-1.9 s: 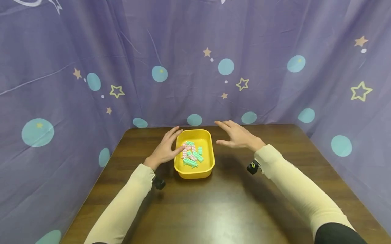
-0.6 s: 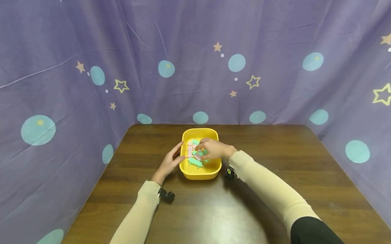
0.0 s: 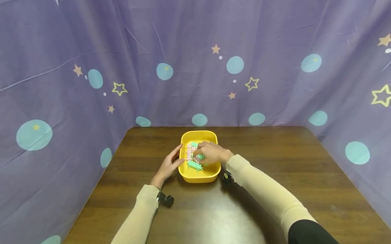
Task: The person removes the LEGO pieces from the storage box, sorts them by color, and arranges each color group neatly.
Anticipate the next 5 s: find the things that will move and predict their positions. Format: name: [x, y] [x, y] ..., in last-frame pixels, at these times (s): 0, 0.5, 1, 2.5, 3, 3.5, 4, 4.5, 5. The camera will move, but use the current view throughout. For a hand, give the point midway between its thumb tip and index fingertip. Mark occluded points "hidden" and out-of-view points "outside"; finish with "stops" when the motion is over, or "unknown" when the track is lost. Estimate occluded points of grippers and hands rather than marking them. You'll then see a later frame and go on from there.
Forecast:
pink rectangular brick: [196, 160] [196, 160] [197, 158] [219, 137] [222, 141] [223, 146] [222, 149] stops
right hand: [191, 160] [191, 160] [191, 158] [213, 137] [216, 142] [217, 146] [217, 149] stops

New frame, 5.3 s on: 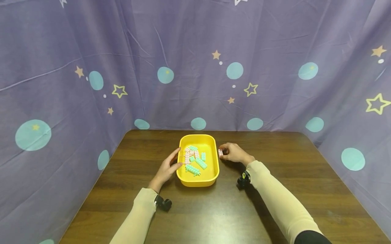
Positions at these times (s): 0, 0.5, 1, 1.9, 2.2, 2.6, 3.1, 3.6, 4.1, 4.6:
right hand: [215, 154] [217, 148] [210, 142] [185, 145] [183, 147] [182, 152] [181, 157] [181, 158] [181, 159] [182, 161]

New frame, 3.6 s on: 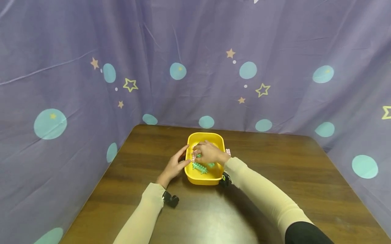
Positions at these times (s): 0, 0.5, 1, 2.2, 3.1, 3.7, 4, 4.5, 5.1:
long pink brick with axles: [194, 157] [194, 157] [194, 157] [198, 154] [221, 140] [238, 144] [241, 148] [242, 154] [241, 157]
right hand: [189, 155] [189, 157] [190, 159] [192, 152] [213, 138] [230, 142] [233, 146] [234, 153] [232, 156]

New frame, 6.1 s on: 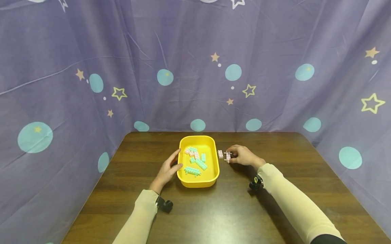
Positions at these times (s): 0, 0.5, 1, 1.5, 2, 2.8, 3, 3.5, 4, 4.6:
right hand: [224, 157] [223, 149] [216, 143] [205, 144] [195, 148] [190, 155] stops

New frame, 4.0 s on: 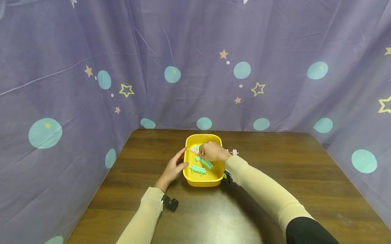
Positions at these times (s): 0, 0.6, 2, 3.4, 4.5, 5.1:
small pink square brick: [201, 153] [201, 153] [212, 145] [243, 150] stops
right hand: [196, 156] [195, 156] [205, 144] [237, 151] [237, 152] [233, 143]

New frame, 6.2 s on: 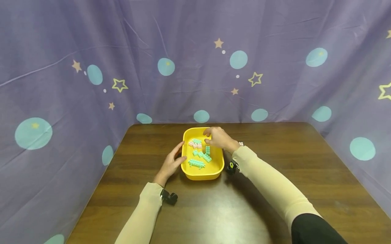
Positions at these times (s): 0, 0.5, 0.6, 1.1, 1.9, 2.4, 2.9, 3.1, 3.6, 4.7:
tiny pink brick: [200, 146] [200, 146] [200, 146] [199, 146] [199, 148] [200, 145] [206, 139] [209, 137] [228, 131] [248, 144]
right hand: [199, 138] [195, 143] [195, 143] [193, 146] [195, 149] [195, 145] [200, 139] [205, 136] [223, 131] [244, 142]

